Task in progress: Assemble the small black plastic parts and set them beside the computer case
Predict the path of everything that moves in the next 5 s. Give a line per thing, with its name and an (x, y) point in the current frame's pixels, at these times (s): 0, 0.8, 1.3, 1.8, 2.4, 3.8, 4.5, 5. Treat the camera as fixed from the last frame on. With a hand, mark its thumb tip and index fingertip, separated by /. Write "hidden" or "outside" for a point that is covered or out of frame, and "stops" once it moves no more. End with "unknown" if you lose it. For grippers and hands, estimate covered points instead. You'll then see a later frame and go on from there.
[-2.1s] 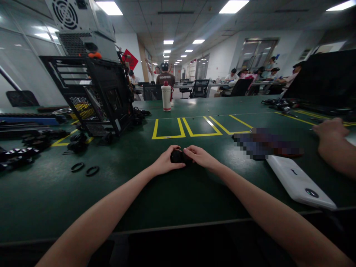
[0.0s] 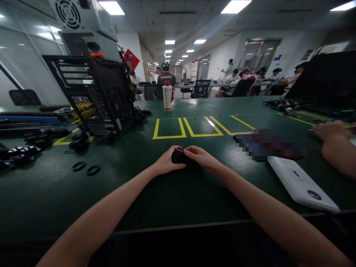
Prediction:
small black plastic assembly: (178, 156) (193, 153) hidden hidden (49, 186) (40, 179) stops
small black plastic assembly: (78, 145) (78, 145) (78, 145) (78, 145) (78, 145) (132, 152) (179, 159) (179, 159)
left hand: (185, 167)/(183, 148) (197, 166)/(199, 153) (182, 170)/(181, 167) (137, 187)/(141, 183) (59, 183)/(64, 181) (137, 154)/(137, 146) (186, 169)/(184, 150) (186, 169)/(184, 153)
right hand: (184, 152)/(183, 152) (194, 143)/(192, 143) (194, 144)/(192, 143) (190, 150)/(188, 149) (186, 156)/(185, 154) (186, 157)/(183, 156) (184, 158)/(183, 156) (185, 163)/(183, 153)

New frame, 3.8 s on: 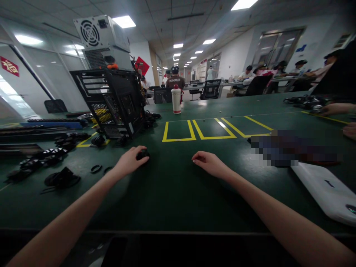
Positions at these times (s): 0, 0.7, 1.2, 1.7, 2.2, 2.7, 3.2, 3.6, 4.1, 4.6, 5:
small black plastic assembly: (142, 155) (188, 162) (189, 163) (188, 163) stops
left hand: (148, 158)/(147, 149) (195, 173)/(193, 154) (195, 173)/(193, 156) (195, 176)/(193, 155) (194, 173)/(192, 153) stops

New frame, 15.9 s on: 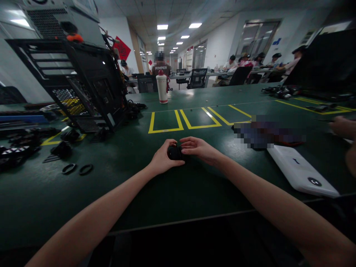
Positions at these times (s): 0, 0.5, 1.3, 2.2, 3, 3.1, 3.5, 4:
small black plastic assembly: (175, 152) (175, 153) (175, 152) (175, 152) (176, 152) (176, 154) (183, 154) (182, 153)
left hand: (184, 162)/(178, 143) (183, 162)/(178, 143) (183, 162)/(178, 143) (182, 163)/(178, 143) (183, 163)/(179, 144) (182, 163)/(179, 142) (187, 164)/(184, 143) (188, 162)/(186, 151)

